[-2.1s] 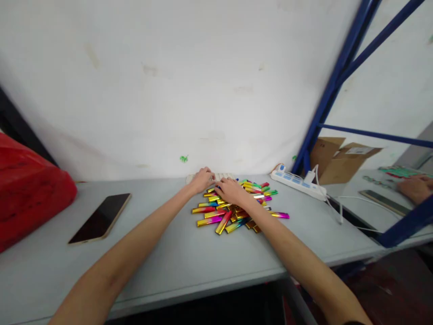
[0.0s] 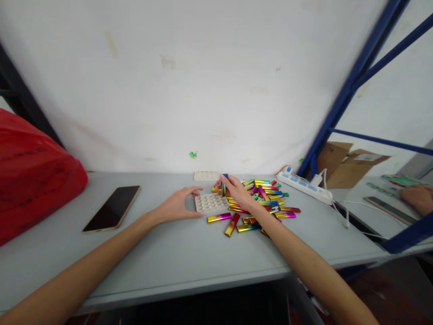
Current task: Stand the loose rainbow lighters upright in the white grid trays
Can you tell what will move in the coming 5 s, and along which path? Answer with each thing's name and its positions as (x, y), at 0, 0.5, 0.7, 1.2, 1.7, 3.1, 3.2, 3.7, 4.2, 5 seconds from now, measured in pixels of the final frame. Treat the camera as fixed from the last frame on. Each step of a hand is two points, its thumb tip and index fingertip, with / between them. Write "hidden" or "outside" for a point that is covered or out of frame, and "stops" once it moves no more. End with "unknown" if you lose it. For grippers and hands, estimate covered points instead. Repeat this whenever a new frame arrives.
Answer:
blue and gold lighter: (225, 184) (222, 188) (222, 187) (205, 192) (198, 190) stops
magenta and gold lighter: (286, 216) (286, 216) (286, 216) (286, 216) (286, 216) (273, 200) (262, 188) (221, 183) (217, 190) (200, 193)
left hand: (202, 215)/(203, 190) (201, 217)/(195, 200) (201, 217)/(196, 200) (200, 216)/(197, 199) (199, 216)/(196, 200) stops
right hand: (220, 176)/(219, 185) (213, 184)/(223, 194) (215, 185)/(221, 195) (199, 188)/(206, 195) (194, 194)/(201, 194) (273, 201)/(267, 198) (255, 188)/(251, 189) (213, 177)/(216, 189) (214, 179)/(220, 194) (198, 192)/(202, 193)

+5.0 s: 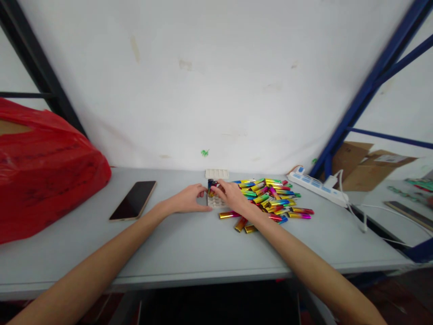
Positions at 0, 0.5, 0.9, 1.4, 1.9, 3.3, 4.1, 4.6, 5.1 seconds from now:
magenta and gold lighter: (230, 215) (230, 215) (230, 210) (226, 190) (228, 193) (213, 192) stops
red and gold lighter: (242, 223) (242, 223) (242, 223) (242, 223) (242, 223) (242, 223) (239, 213) (228, 187) (233, 188)
right hand: (210, 188)/(214, 190) (213, 195)/(218, 196) (225, 215)/(226, 212) (227, 190)/(230, 189) (222, 190)/(220, 192) (209, 196)/(214, 196) (239, 218)/(237, 218) (226, 183)/(228, 190) (228, 178)/(228, 188)

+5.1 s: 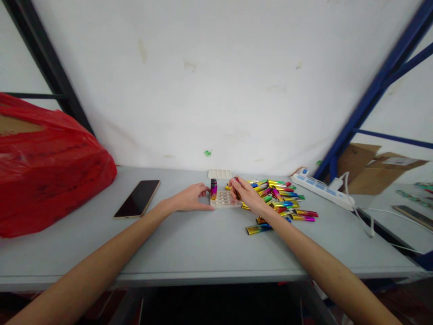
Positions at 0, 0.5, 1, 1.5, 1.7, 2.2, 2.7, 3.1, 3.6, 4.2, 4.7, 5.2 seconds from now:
red and gold lighter: (235, 189) (234, 190) (225, 194) (215, 195) stops
blue and gold lighter: (258, 228) (258, 228) (258, 228) (258, 228) (258, 228) (258, 228) (258, 228) (261, 230) (238, 186) (234, 185) (234, 186) (233, 189)
right hand: (231, 179)/(231, 188) (227, 188)/(233, 198) (220, 189)/(227, 198) (212, 196)/(218, 197) (212, 196)/(218, 194) (213, 196)/(217, 194) (212, 198)/(219, 199) (255, 226)/(252, 222) (236, 188)/(232, 186) (225, 180)/(231, 191) (226, 183)/(231, 194) (225, 186)/(231, 197)

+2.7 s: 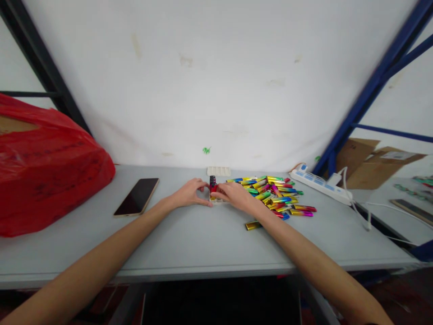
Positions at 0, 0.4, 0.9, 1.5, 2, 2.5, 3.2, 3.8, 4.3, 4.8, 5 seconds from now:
blue and gold lighter: (254, 226) (259, 225) (236, 182) (232, 181) (233, 182) (231, 186) (218, 192) (213, 194) (208, 195) stops
green and gold lighter: hidden hidden hidden hidden hidden hidden hidden hidden (248, 177) (239, 180) (239, 179)
right hand: (211, 195)/(218, 195) (254, 221)/(250, 217) (234, 185)/(230, 182) (224, 176)/(229, 188) (224, 179)/(230, 190) (223, 183)/(230, 193) (213, 189)/(221, 196) (236, 184)/(238, 186) (242, 178)/(240, 177) (235, 173)/(233, 182) (232, 174)/(236, 184)

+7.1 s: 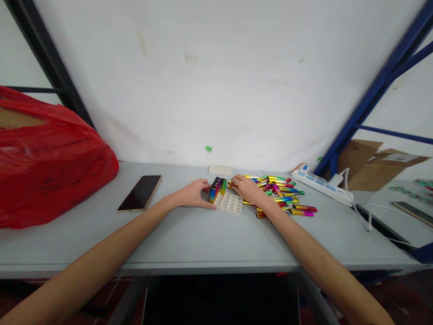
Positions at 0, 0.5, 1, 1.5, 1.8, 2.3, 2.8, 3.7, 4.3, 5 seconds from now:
pink and gold lighter: (233, 186) (239, 179) (240, 180) (236, 185) (233, 185) (225, 188) stops
right hand: (231, 186)/(231, 185) (232, 176)/(240, 183) (231, 174)/(239, 188) (234, 175)/(237, 190) (232, 174)/(228, 185) (222, 186)/(229, 189) (218, 190)/(229, 192) (235, 184)/(235, 183) (235, 175)/(239, 178) (232, 175)/(243, 186)

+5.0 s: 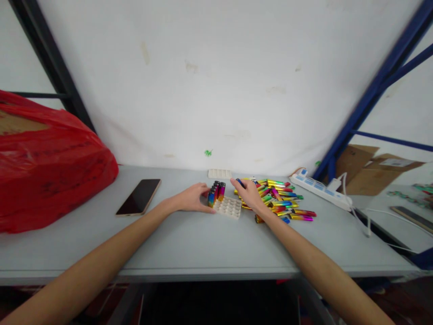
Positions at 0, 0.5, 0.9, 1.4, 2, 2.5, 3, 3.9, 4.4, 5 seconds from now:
blue and gold lighter: (242, 184) (237, 187) (239, 187) (233, 196) (222, 196) stops
magenta and gold lighter: hidden hidden hidden hidden hidden hidden hidden hidden (276, 186) (269, 173)
right hand: (231, 179)/(242, 190) (227, 183)/(234, 192) (231, 183)/(236, 193) (225, 187)/(229, 191) (218, 194)/(225, 191) (217, 196)/(225, 193) (215, 193)/(221, 193) (265, 185)/(268, 185) (274, 193)/(275, 192) (265, 175)/(265, 174)

